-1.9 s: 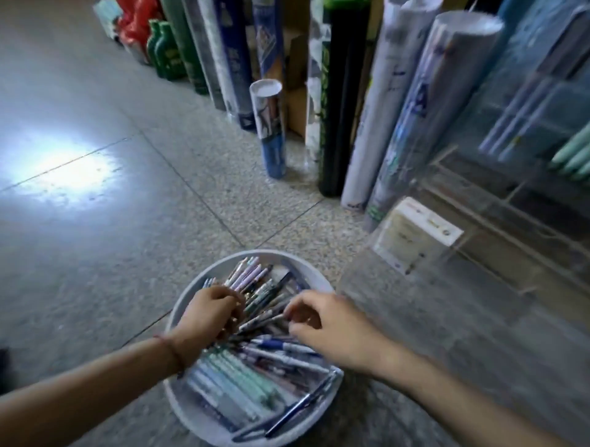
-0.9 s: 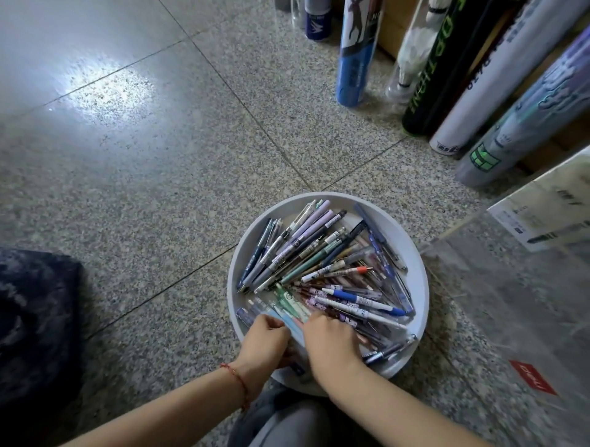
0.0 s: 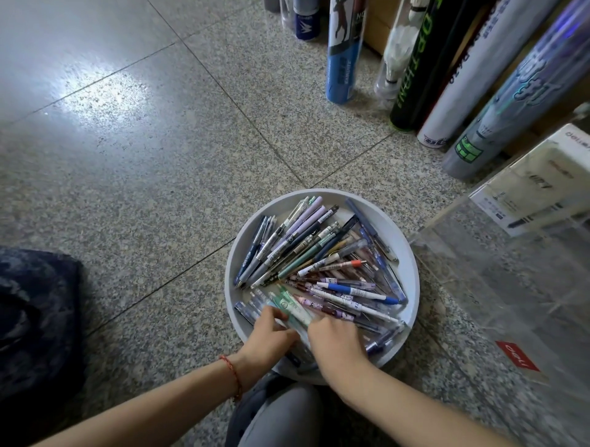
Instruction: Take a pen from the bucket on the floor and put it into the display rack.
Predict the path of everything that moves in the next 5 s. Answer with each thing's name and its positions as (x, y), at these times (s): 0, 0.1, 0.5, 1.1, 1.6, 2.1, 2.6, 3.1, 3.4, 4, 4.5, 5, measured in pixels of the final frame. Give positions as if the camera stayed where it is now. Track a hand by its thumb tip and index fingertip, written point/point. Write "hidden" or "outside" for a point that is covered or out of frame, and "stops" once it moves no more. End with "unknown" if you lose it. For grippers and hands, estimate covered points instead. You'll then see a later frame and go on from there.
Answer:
mint green pen: (297, 308) (296, 306) (305, 281) (551, 115) hidden outside outside outside stops
mint green pen: (292, 310) (292, 309) (302, 283) (513, 132) outside outside outside outside outside outside outside outside
mint green pen: (287, 310) (287, 309) (298, 284) outside hidden hidden outside hidden hidden hidden hidden hidden
left hand: (291, 335)/(288, 320) (290, 336)/(287, 320) (325, 290)/(318, 279) outside unknown
right hand: (327, 326)/(321, 321) (327, 328)/(321, 324) (319, 317)/(327, 320) outside unknown

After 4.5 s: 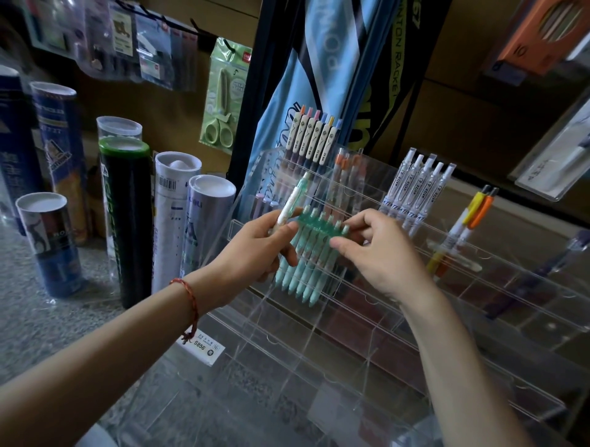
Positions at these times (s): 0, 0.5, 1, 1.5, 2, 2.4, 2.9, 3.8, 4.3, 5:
mint green pen: (287, 212) (317, 227) (425, 172) (342, 259) (346, 255) (341, 266) stops
left hand: (297, 219)/(309, 204) (312, 235)/(332, 259) (326, 238)/(316, 185) (295, 262)/(302, 200) (294, 265)/(301, 198) (289, 259)/(297, 195) outside outside outside outside
right hand: (326, 234)/(337, 226) (343, 192)/(335, 170) (443, 143)/(461, 126) (343, 233)/(346, 228) (342, 232)/(349, 227) (334, 246)/(344, 228) outside outside outside outside

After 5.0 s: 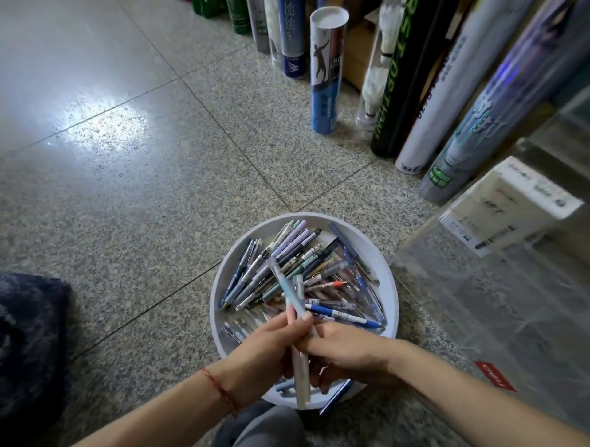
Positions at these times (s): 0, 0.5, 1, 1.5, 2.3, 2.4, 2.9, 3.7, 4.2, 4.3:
light blue clear-capped pen: (293, 298) (456, 155) hidden hidden outside outside hidden hidden hidden hidden
light blue clear-capped pen: (302, 323) (416, 178) outside outside outside outside outside outside hidden outside
pink clear-capped pen: (296, 346) (484, 171) hidden hidden hidden hidden hidden hidden outside outside
left hand: (315, 319)/(327, 324) (493, 190)/(489, 193) unknown
right hand: (286, 330)/(285, 355) (552, 85)/(532, 109) unknown

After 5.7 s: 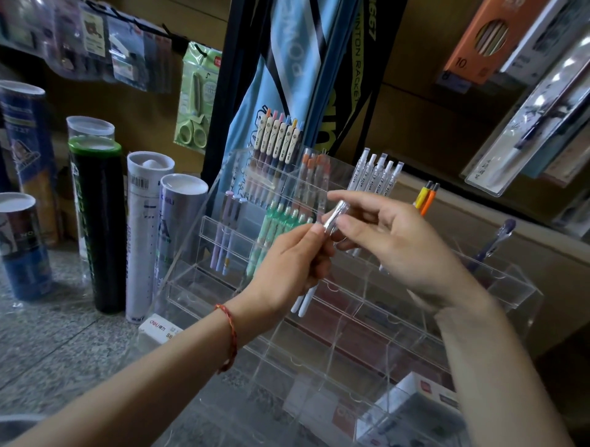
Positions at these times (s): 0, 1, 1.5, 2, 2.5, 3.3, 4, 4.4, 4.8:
pink clear-capped pen: (322, 235) (334, 256) (324, 281) (319, 294) stops
teal clear-capped pen: hidden hidden hidden hidden outside outside outside outside (220, 225)
left hand: (322, 223)/(331, 253) (307, 264)/(328, 222) (305, 263)/(325, 219) (125, 368)/(131, 377) outside outside outside outside (202, 215)/(220, 238)
right hand: (334, 219)/(321, 192) (335, 237)/(339, 228) (327, 255)/(332, 244) (141, 349)/(111, 343) outside outside outside outside (231, 188)/(230, 189)

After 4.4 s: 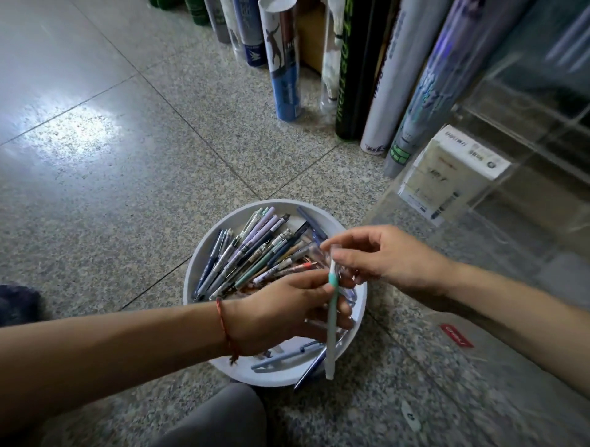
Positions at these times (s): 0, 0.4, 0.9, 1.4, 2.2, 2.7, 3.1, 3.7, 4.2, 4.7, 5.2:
teal clear-capped pen: (332, 309) hidden hidden outside outside hidden hidden hidden hidden hidden outside
lavender pen: (256, 238) (256, 238) (256, 238) (256, 238) (256, 238) (256, 238) (256, 238) (256, 238) (261, 232) (247, 201) (379, 173)
lavender pen: (253, 232) (253, 232) (253, 232) (253, 232) (253, 232) (253, 232) (253, 232) (253, 232) (254, 227) (236, 193) (364, 158)

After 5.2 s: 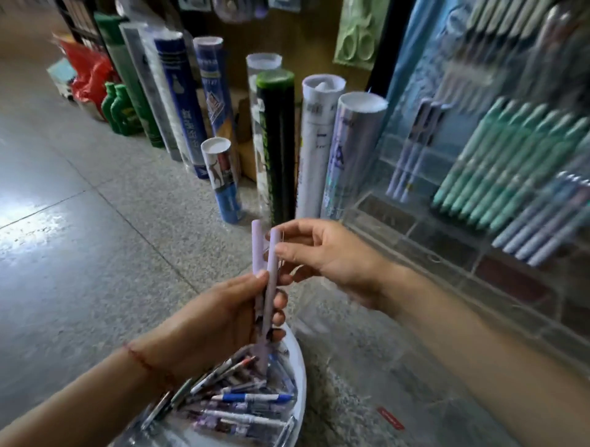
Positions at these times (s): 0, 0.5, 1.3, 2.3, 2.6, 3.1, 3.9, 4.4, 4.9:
lavender pen: (270, 290) outside (495, 71) (444, 157) (436, 153) (428, 172) hidden hidden hidden
lavender pen: (258, 281) (561, 173) (410, 85) (408, 83) (413, 86) (450, 76) (509, 35) (471, 109) (443, 158)
left hand: (275, 267)/(291, 283) (584, 178)/outside (427, 81)/(436, 88) (402, 82)/(412, 102) (404, 91)/(422, 106) (438, 86)/(458, 100) (467, 76)/(473, 83) (402, 122)/(422, 91) (395, 134)/(420, 90)
right hand: (270, 250)/(261, 240) outside (480, 44)/(485, 34) (439, 120)/(450, 118) (439, 118)/(447, 116) (475, 35)/(463, 15) outside (482, 75)/(477, 55) (444, 126)/(454, 120)

